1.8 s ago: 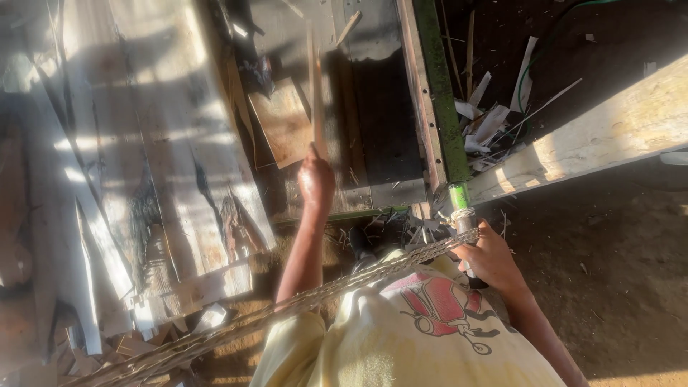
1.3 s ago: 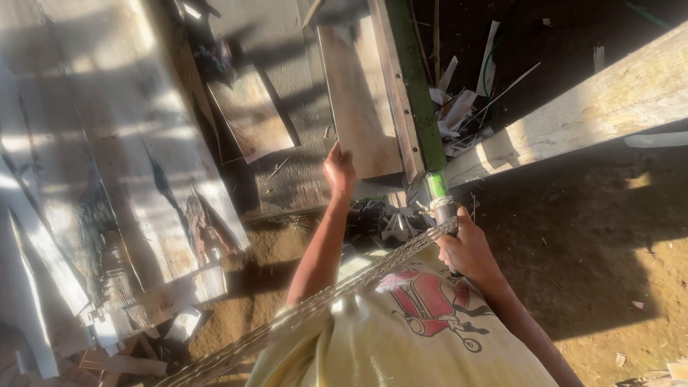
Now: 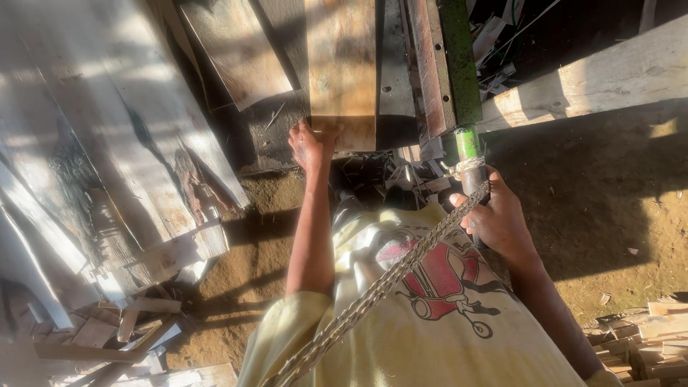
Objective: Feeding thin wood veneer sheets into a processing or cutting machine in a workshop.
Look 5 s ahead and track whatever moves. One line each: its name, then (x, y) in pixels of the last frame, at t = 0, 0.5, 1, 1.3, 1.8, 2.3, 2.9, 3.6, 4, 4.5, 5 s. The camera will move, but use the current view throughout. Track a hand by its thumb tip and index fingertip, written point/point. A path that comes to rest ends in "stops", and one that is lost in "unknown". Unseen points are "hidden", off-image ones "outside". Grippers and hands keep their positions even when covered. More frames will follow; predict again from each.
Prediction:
thin wood veneer sheet: (342, 65) (344, 63) (373, 30) (375, 26) (374, 33) (374, 35) (315, 21) (290, 32) (298, 37) (298, 31) (295, 1)
green cutter blade lever with handle: (456, 70) (455, 62) (456, 52) (448, 47) (443, 57) (444, 59) (433, 56) (440, 40) (444, 28) (450, 20) (449, 17)
left hand: (344, 129)/(300, 119) (334, 124)/(315, 111) (361, 88)/(352, 76) (361, 82)/(350, 69) (362, 81)/(349, 72) (359, 83)/(349, 70) (342, 97)/(327, 83) (352, 78)/(307, 58) (346, 65)/(305, 45) (337, 58)/(321, 53) (280, 36)/(286, 46)
right hand: (453, 197)/(462, 177) (453, 203)/(462, 175) (458, 201)/(471, 166) (452, 193)/(462, 165) (453, 195)/(464, 159) (452, 195)/(463, 169) (443, 196)/(456, 172) (452, 196)/(462, 173) (453, 191)/(466, 170) (455, 196)/(471, 169) (457, 198)/(468, 179)

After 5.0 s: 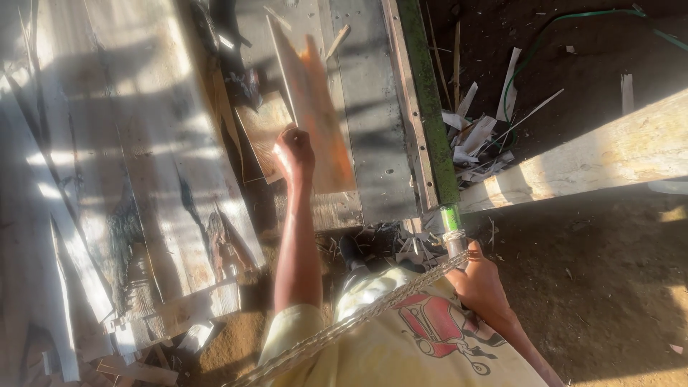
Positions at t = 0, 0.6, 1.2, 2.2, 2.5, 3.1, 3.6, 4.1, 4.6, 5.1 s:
thin wood veneer sheet: (312, 110) (381, 119) (387, 117) (390, 118) (389, 129) (378, 114) (347, 102) (350, 153) (347, 151) (327, 152)
green cutter blade lever with handle: (430, 120) (436, 123) (431, 141) (434, 142) (428, 150) (420, 139) (426, 138) (424, 131) (433, 129) (416, 134)
left hand: (298, 134)/(303, 140) (365, 159)/(358, 136) (374, 140)/(371, 119) (373, 136)/(371, 116) (374, 136)/(373, 118) (374, 143)/(371, 133) (335, 117)/(330, 105) (315, 165)/(324, 158) (297, 148)/(313, 149) (296, 160)/(301, 156)
right hand: (451, 267)/(460, 249) (456, 266)/(465, 236) (448, 263)/(462, 233) (452, 263)/(465, 232) (443, 261)/(452, 235) (437, 258)/(447, 233) (439, 258)/(449, 230) (443, 256)/(454, 228) (453, 262)/(469, 223) (426, 252)/(441, 234)

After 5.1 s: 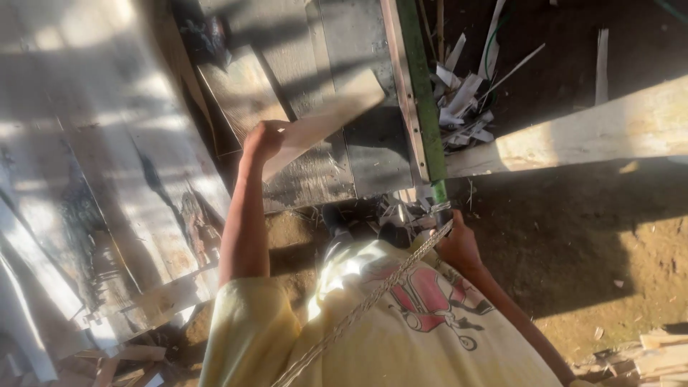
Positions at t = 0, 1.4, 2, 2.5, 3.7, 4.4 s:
thin wood veneer sheet: (320, 124) (342, 138) (334, 130) (372, 80) (383, 78) (358, 92)
green cutter blade lever with handle: (421, 102) (438, 95) (440, 95) (445, 97) (449, 97) (420, 99)
left hand: (285, 134)/(291, 129) (327, 113)/(298, 101) (355, 189)/(335, 183) (382, 145)/(368, 126) (383, 123)/(369, 98) (340, 153)/(342, 141)
right hand: (431, 230)/(446, 211) (448, 236)/(462, 214) (447, 233)/(459, 214) (452, 230)/(462, 204) (460, 229)/(471, 197) (433, 224)/(443, 204)

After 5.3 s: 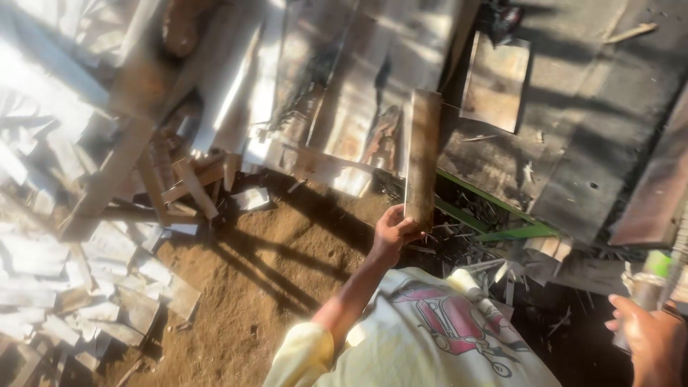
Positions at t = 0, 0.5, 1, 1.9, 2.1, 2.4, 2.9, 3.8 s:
green cutter blade lever with handle: (669, 204) (672, 161) (599, 161) (625, 177) (625, 177) (625, 177) (625, 177) (610, 229)
narrow orange-stained veneer strip: hidden hidden hidden (566, 179) (588, 175) (626, 172) outside (504, 188)
left hand: (410, 217)/(411, 206) (334, 118)/(341, 100) (452, 183)/(452, 169) (494, 181)/(488, 158) (492, 180)/(486, 157) (494, 177)/(491, 154) (665, 193)/(669, 177) (488, 166)/(491, 164)
right hand: (613, 298)/(629, 302) (594, 274)/(610, 273) (534, 292)/(551, 271) (507, 226)/(513, 226) (515, 232)/(519, 233) (581, 236)/(576, 241) (654, 245)/(646, 240) (527, 340)/(580, 326)

